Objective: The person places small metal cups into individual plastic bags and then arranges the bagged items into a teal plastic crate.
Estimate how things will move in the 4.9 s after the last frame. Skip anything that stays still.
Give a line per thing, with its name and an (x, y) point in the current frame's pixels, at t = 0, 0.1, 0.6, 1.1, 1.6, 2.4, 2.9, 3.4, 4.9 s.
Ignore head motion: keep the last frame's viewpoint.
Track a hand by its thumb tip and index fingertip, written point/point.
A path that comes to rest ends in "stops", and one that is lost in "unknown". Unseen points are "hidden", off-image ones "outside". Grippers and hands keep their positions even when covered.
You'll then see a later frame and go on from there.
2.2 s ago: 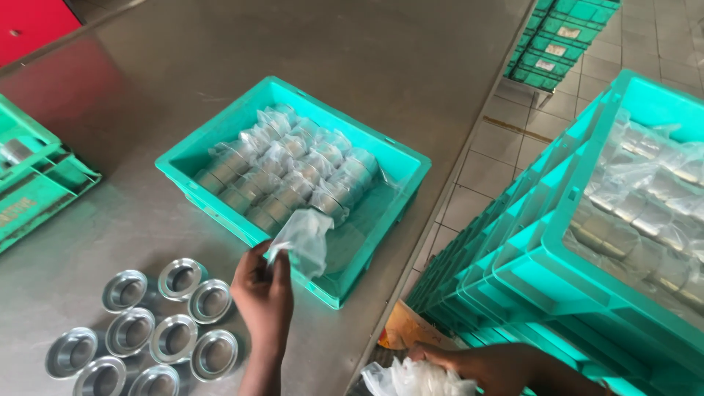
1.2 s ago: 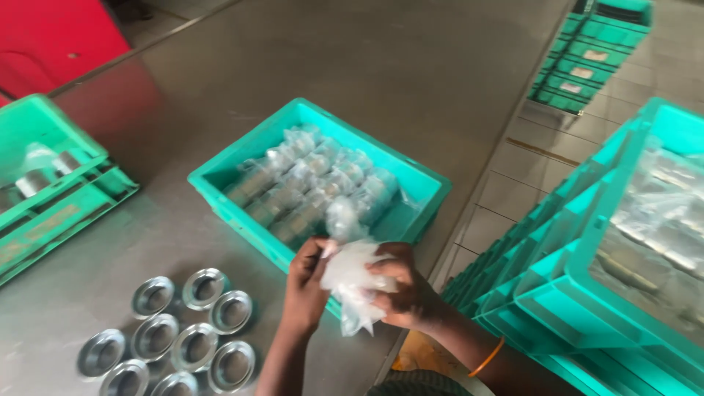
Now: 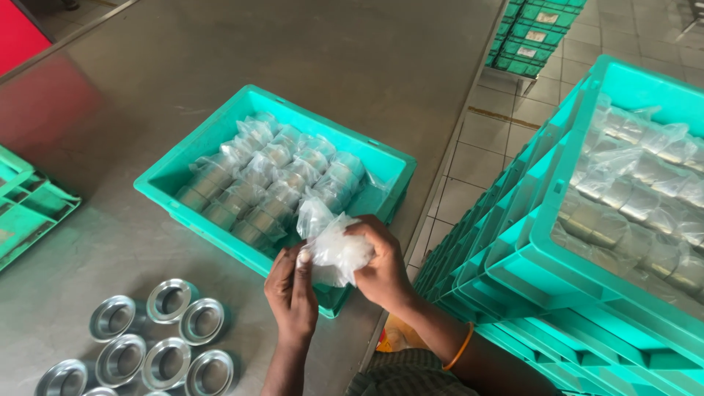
wad of clear plastic bags: (339, 251) (342, 241) (336, 222) (337, 235) (320, 230) (297, 209) (323, 234) (314, 226) (321, 227)
left hand: (303, 253)/(310, 246) (308, 255)/(312, 246) (347, 272)/(340, 256) (320, 264)/(308, 236) (295, 252)/(278, 225) (315, 240)/(303, 237) (299, 248)/(289, 224) (302, 256)/(295, 253) (314, 250)/(311, 254)
right hand: (347, 263)/(342, 239) (349, 260)/(345, 231) (354, 241)/(355, 207) (346, 264)/(338, 228) (343, 244)/(328, 224) (314, 244)/(310, 231) (344, 242)/(346, 211) (336, 256)/(329, 236) (326, 223)/(326, 208)

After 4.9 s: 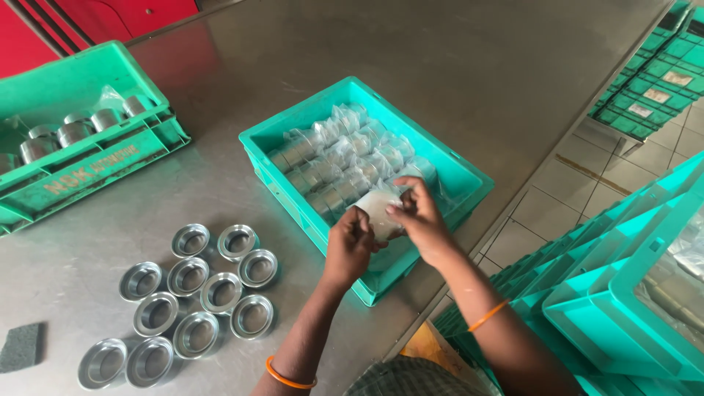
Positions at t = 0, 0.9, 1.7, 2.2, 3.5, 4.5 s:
wad of clear plastic bags: (380, 211) hidden (371, 246) stops
loose bunch of clear plastic bags: hidden hidden hidden hidden (380, 228) (347, 360)
small metal cup: hidden hidden (372, 198) (278, 282) outside outside
left hand: (369, 229)/(367, 230) (366, 258)/(362, 250) (296, 247)/(298, 250) (263, 273)/(295, 244) (238, 374)/(255, 357) (219, 371)/(235, 336)
right hand: (388, 207)/(392, 193) (373, 243)/(373, 228) (377, 212)/(375, 189) (266, 287)/(277, 250) (376, 198)/(361, 190) (301, 294)/(284, 275)

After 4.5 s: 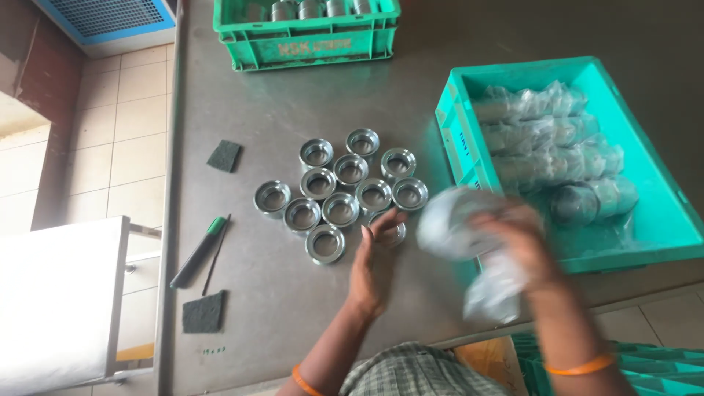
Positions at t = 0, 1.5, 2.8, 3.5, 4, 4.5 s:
loose bunch of clear plastic bags: (495, 286) (604, 231) (422, 310) (440, 330) (621, 224) (592, 228)
small metal cup: (451, 223) (372, 261) (361, 216) stops
small metal cup: (572, 205) (574, 205) (396, 249) (392, 274) (399, 255) (413, 260)
small metal cup: (601, 199) (601, 199) (601, 199) (601, 199) (601, 199) (567, 198)
left hand: (379, 233)/(393, 218) (384, 287)/(378, 273) (381, 252)/(388, 239) (365, 248)/(401, 248) (412, 256)/(410, 243) (425, 250)/(425, 223)
right hand: (485, 213)/(474, 192) (572, 190)/(592, 177) (398, 263)/(395, 260) (404, 290)/(407, 278) (604, 172)/(627, 152) (564, 208)/(558, 180)

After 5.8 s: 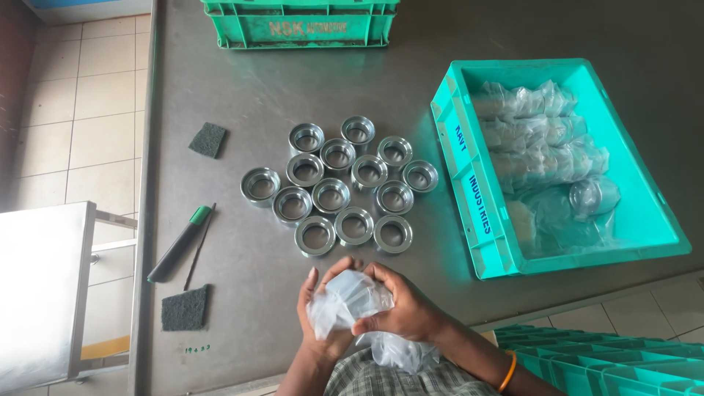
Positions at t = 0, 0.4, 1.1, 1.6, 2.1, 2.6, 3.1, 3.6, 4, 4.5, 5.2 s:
loose bunch of clear plastic bags: (398, 350) (422, 314) (592, 220) (598, 218) (432, 306) (416, 320) (468, 239) (526, 211) (530, 240) (556, 219) (417, 321)
small metal cup: (352, 297) (379, 272) (348, 254) (344, 235) (335, 228) stops
small metal cup: (594, 196) (594, 196) (587, 193) (592, 191) (387, 261) (383, 265) (362, 272) (291, 264) (288, 257) (288, 247) (288, 247)
small metal cup: hidden hidden hidden hidden hidden hidden hidden hidden hidden (539, 160) (394, 269)
left hand: (310, 274)/(344, 256) (343, 256)/(374, 251) (359, 278)/(366, 256) (360, 262)/(363, 233) (358, 238)/(398, 223) (338, 244)/(379, 231) (320, 254)/(361, 258) (309, 285)/(299, 270) (357, 263)/(323, 212) (368, 247)/(345, 206) (368, 250)/(391, 242)
right hand: (359, 328)/(349, 290) (414, 281)/(416, 270) (582, 204)/(594, 181) (591, 193)/(605, 176) (426, 250)/(416, 237) (398, 288)/(391, 264) (475, 239)/(499, 201) (501, 181)/(493, 165) (526, 194)/(527, 183) (541, 179)/(564, 154) (385, 279)/(381, 263)

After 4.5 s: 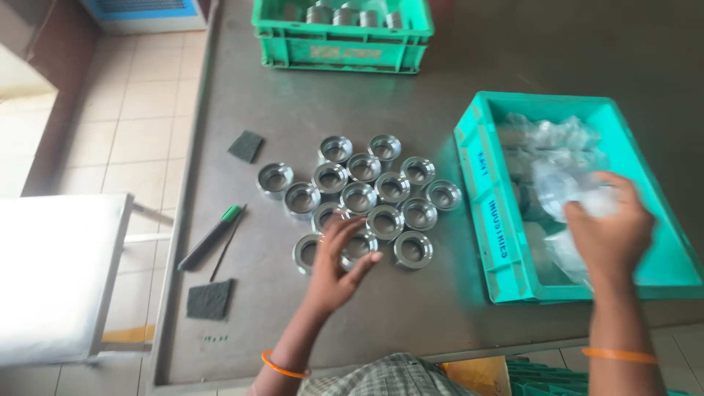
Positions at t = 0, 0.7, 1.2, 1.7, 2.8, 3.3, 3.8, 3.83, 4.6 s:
loose bunch of clear plastic bags: (574, 247) (425, 338) (413, 344) (419, 325) (538, 231) (428, 325) (394, 345) (397, 344) (554, 228)
small metal cup: (559, 187) (404, 283) (385, 291) (382, 280) (384, 259) stops
small metal cup: hidden hidden hidden hidden (522, 177) (366, 276) (353, 284) (354, 285) (352, 292)
left hand: (381, 259)/(362, 217) (380, 261)/(404, 256) (342, 247)/(382, 247) (359, 262)/(396, 262) (415, 266)/(403, 240) (344, 254)/(380, 246) (312, 255)/(335, 228) (312, 256)/(339, 230) (328, 266)/(347, 278)
right hand: (560, 206)/(585, 182) (395, 293)/(392, 278) (404, 299)/(392, 272) (410, 300)/(410, 288) (517, 194)/(531, 183) (397, 279)/(405, 261) (374, 308)/(365, 291) (374, 309)/(365, 291) (569, 215)/(588, 178)

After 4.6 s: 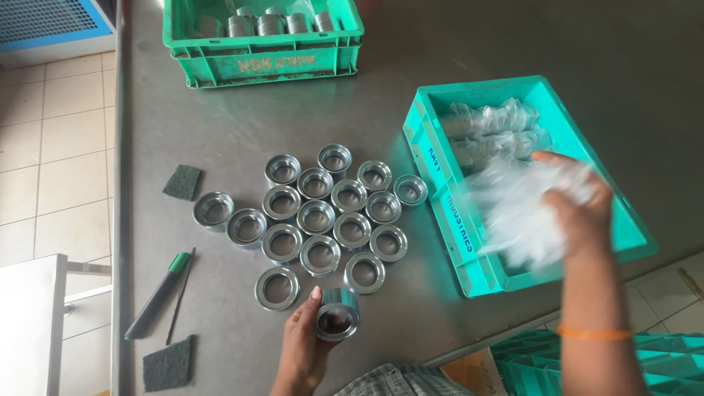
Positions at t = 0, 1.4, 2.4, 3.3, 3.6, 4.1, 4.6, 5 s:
loose bunch of clear plastic bags: (526, 215) (540, 217) (452, 330) (407, 329) (407, 342) (409, 349) (573, 233) (523, 218)
small metal cup: (337, 316) (327, 289) stops
small metal cup: hidden hidden (394, 283) (385, 272) (380, 280) (364, 289) (285, 286) (216, 266)
left hand: (307, 292)/(329, 299) (400, 350)/(395, 333) (358, 259)/(405, 246) (358, 285)/(379, 241) (310, 270)/(317, 229) (325, 260)/(374, 256) (278, 284)/(281, 274) (240, 266)/(231, 256)
right hand: (538, 200)/(551, 161) (477, 175)/(482, 172) (434, 262)/(423, 247) (385, 282)/(380, 261) (402, 295)/(384, 275) (381, 319)/(379, 288) (590, 202)/(591, 180) (492, 186)/(499, 169)

